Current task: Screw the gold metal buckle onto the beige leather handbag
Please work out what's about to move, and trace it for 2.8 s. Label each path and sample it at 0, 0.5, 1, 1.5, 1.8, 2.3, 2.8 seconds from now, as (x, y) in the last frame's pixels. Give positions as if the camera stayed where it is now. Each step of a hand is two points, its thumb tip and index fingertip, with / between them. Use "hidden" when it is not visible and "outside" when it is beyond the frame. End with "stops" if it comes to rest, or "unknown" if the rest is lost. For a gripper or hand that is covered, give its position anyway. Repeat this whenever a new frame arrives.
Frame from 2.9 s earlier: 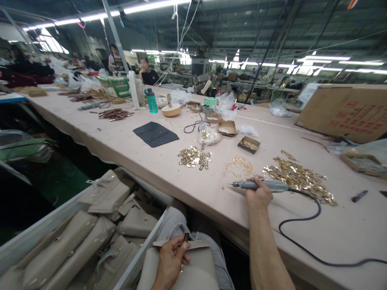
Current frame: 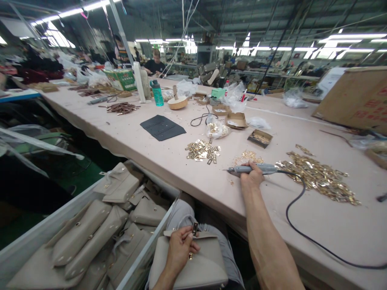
gray corded electric screwdriver: (254, 169) (254, 169) (254, 169) (259, 195) (228, 221) (219, 226) hidden
right hand: (250, 160)/(257, 166) (249, 161)/(257, 166) (251, 158)/(257, 165) (249, 188)/(257, 186) (216, 215)/(220, 214) (206, 221)/(211, 220) unknown

